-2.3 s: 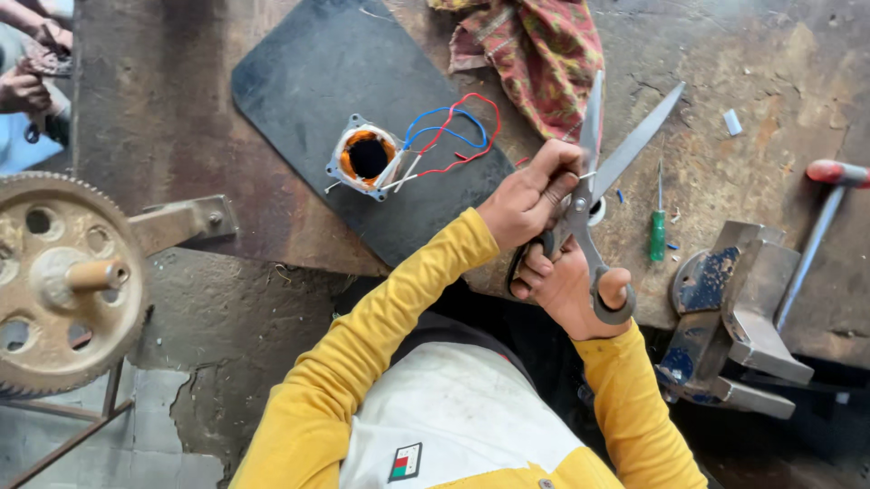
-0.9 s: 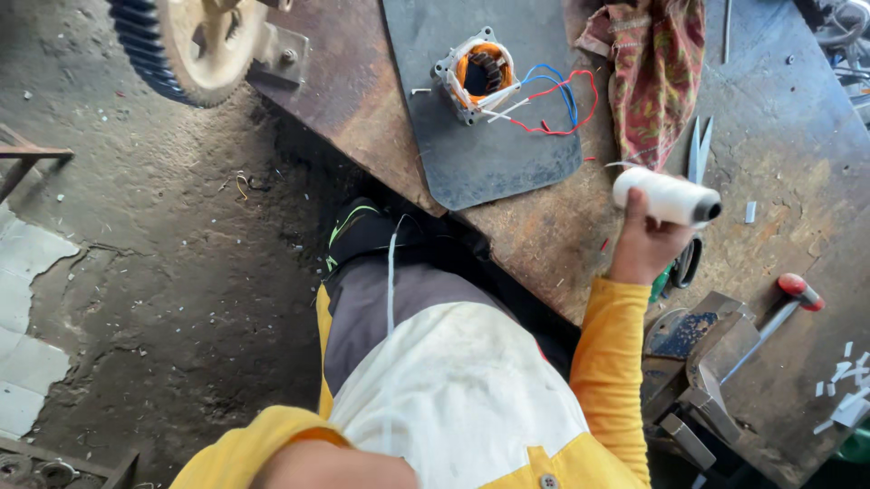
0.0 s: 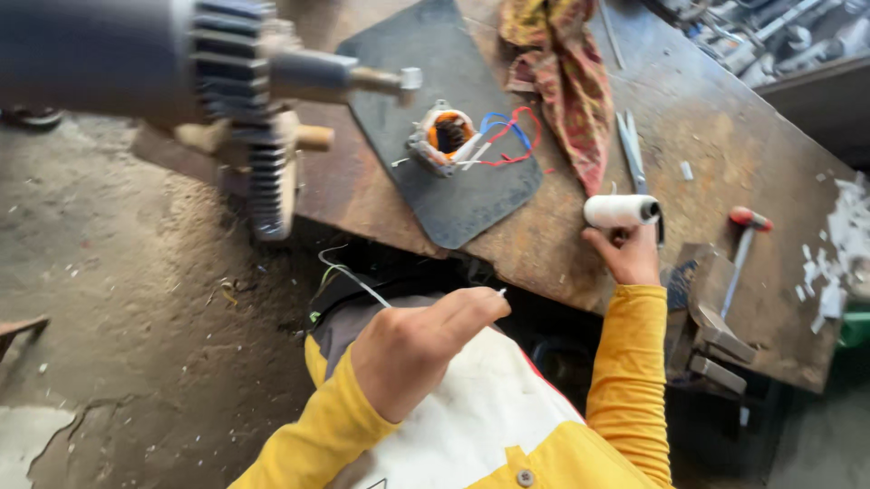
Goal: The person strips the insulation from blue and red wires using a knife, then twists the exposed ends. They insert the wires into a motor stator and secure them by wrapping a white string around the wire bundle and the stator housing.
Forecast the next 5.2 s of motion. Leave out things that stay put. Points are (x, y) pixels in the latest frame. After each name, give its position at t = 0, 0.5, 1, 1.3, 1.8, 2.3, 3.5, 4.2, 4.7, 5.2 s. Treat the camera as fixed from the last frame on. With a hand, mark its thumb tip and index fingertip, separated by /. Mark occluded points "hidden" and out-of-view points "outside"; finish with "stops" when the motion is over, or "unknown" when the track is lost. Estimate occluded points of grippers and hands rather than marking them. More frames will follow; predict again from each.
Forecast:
red and yellow patterned rag: (564, 82) (568, 37) (781, 46) (781, 46) (781, 46) (781, 46) hidden hidden hidden hidden
length of white string: (367, 288) (471, 251) (573, 184) (647, 136) (652, 253) (631, 245) (601, 355) outside (570, 488) (531, 386)
short reddish copper wire: hidden hidden (598, 68) (598, 68) (596, 86) (611, 80) (507, 392) outside (576, 467) (541, 378)
left hand: (457, 333)/(496, 305) (481, 312)/(524, 291) (632, 209)/(643, 187) (666, 143)/(659, 108) (584, 66)/(592, 60) (590, 118)/(583, 106) (511, 422)/(509, 408) outside outside (521, 394)/(524, 384)
right hand: (600, 234)/(630, 213) (597, 48)/(601, 22) (771, 107)/(764, 37) (665, 167)/(645, 123) (703, 223)/(695, 219) (666, 214)/(663, 212) (677, 421)/(666, 414) outside (563, 487)/(565, 483) (526, 402)/(532, 393)

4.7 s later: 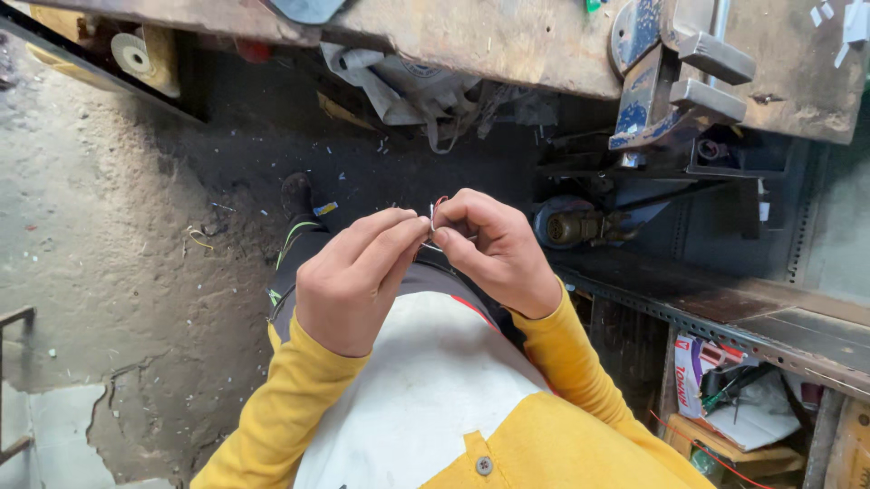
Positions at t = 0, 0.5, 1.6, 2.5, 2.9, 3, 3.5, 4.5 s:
length of white string: (431, 224) (357, 126) (388, 116) (384, 85) (353, 121) (370, 111) (330, 102) (294, 126)
short reddish copper wire: (439, 204) (374, 119) (379, 110) (401, 73) (352, 60) (347, 69) (331, 88) (296, 129)
left hand: (417, 239)/(415, 215) (342, 134)/(337, 117) (385, 124)/(380, 108) (385, 107)/(383, 89) (348, 67)/(359, 78) (336, 75)/(349, 90) (314, 101)/(316, 95) (280, 149)/(277, 134)
right hand: (440, 235)/(441, 231) (365, 151)/(366, 138) (399, 119)/(402, 112) (404, 120)/(400, 114) (376, 117)/(377, 103) (389, 94)/(394, 72) (347, 84)/(348, 56) (303, 130)/(311, 116)

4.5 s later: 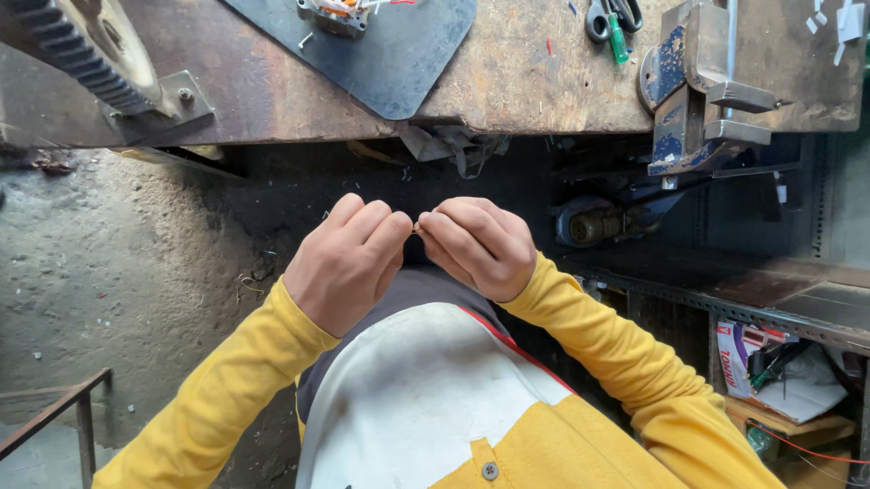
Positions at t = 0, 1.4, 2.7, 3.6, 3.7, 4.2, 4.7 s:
white thread spool: hidden (380, 151) (548, 11) stops
length of white string: (415, 227) hidden (365, 283) (472, 261) (469, 228) (394, 167) (397, 159)
short reddish copper wire: (413, 228) hidden (370, 286) (456, 229) (420, 194) (400, 180) (365, 140)
right hand: (427, 230)/(434, 219) (374, 165)/(380, 132) (404, 278)/(399, 254) (482, 259)/(483, 252) (495, 256)/(500, 239) (425, 186)/(438, 169) (382, 154)/(382, 117)

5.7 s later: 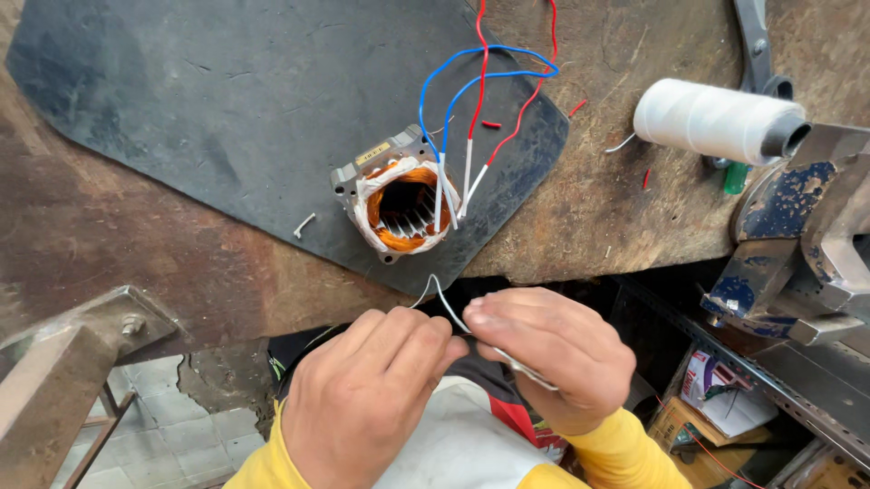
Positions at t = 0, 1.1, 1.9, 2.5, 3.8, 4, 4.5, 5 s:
length of white string: (446, 302) outside (568, 476) (518, 246) (503, 295) (488, 287) (523, 265) (494, 287)
short reddish copper wire: (466, 336) (684, 449) outside (473, 252) (466, 272) (467, 269) (462, 301) (459, 324)
motor stator with red and blue leads: (398, 198) (398, 198) (398, 198) (422, 218) (450, 231) stops
left hand: (464, 355)/(442, 329) outside outside (428, 281)/(388, 194) (435, 310)/(440, 279) (459, 311)/(428, 295) (475, 290)/(489, 287) (472, 345)/(474, 357)
right hand: (479, 344)/(485, 316) outside/(746, 468) outside (522, 243)/(499, 226) (485, 279)/(474, 252) (484, 280)/(476, 246) (535, 332)/(552, 304) (500, 351)/(492, 334)

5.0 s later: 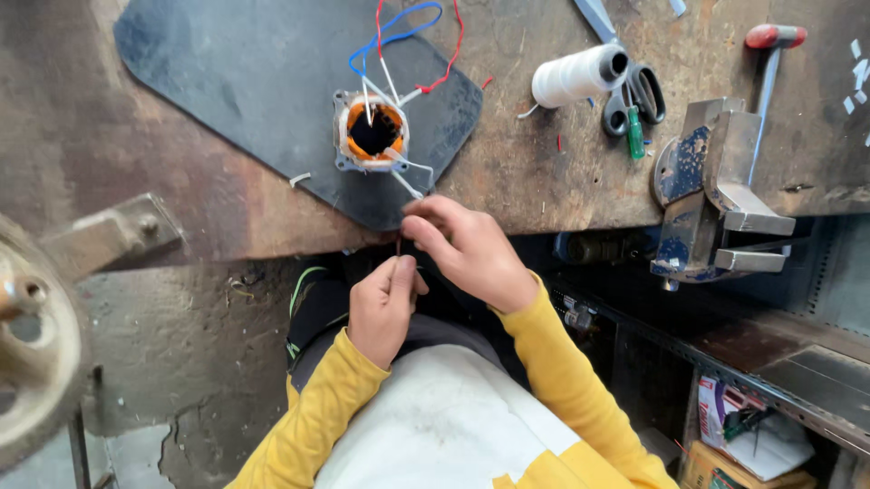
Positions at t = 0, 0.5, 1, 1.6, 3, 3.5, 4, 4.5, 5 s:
length of white string: (411, 185) (413, 241) (397, 230) (396, 190) (375, 149) (386, 133) (378, 141) (383, 147) (375, 144)
left hand: (410, 262)/(420, 286) (435, 322)/(441, 316) (414, 305)/(421, 303) (380, 164)/(384, 133) (368, 151)/(363, 127) (365, 168)/(356, 159) (372, 186)/(371, 177) (371, 191)/(366, 177) (363, 180)/(366, 156)
right hand: (412, 216)/(406, 210) (428, 268)/(397, 269) (410, 239)/(379, 234) (400, 195)/(384, 200) (391, 151)/(379, 139) (420, 139)/(421, 126) (392, 116)/(394, 106) (411, 144)/(396, 141) (391, 142)/(390, 127)

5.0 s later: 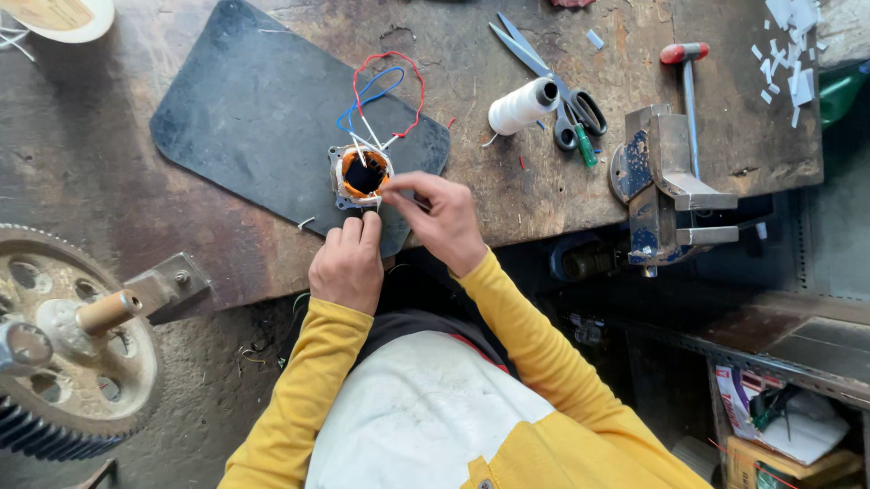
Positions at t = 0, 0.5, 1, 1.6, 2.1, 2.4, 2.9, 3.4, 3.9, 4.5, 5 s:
length of white string: (378, 201) (385, 199) (383, 198) (410, 189) (389, 197) (394, 196) (401, 202) (404, 207) (399, 200) (372, 205) (376, 201)
left hand: (371, 232)/(371, 212) (362, 232)/(361, 212) (377, 224)/(385, 203) (390, 193)/(390, 181) (384, 207)/(379, 191) (394, 209)/(392, 203) (400, 210)/(398, 216) (402, 226)/(392, 217) (393, 218)/(383, 214) (374, 208)/(366, 204) (361, 214)/(357, 209)
right hand: (391, 198)/(389, 186) (406, 209)/(399, 198) (391, 222)/(386, 202) (403, 201)/(403, 186) (406, 212)/(400, 199) (409, 211)/(406, 198) (416, 213)/(417, 199) (419, 213)/(420, 200) (430, 216)/(428, 207) (408, 183)/(411, 170) (404, 203)/(392, 194)

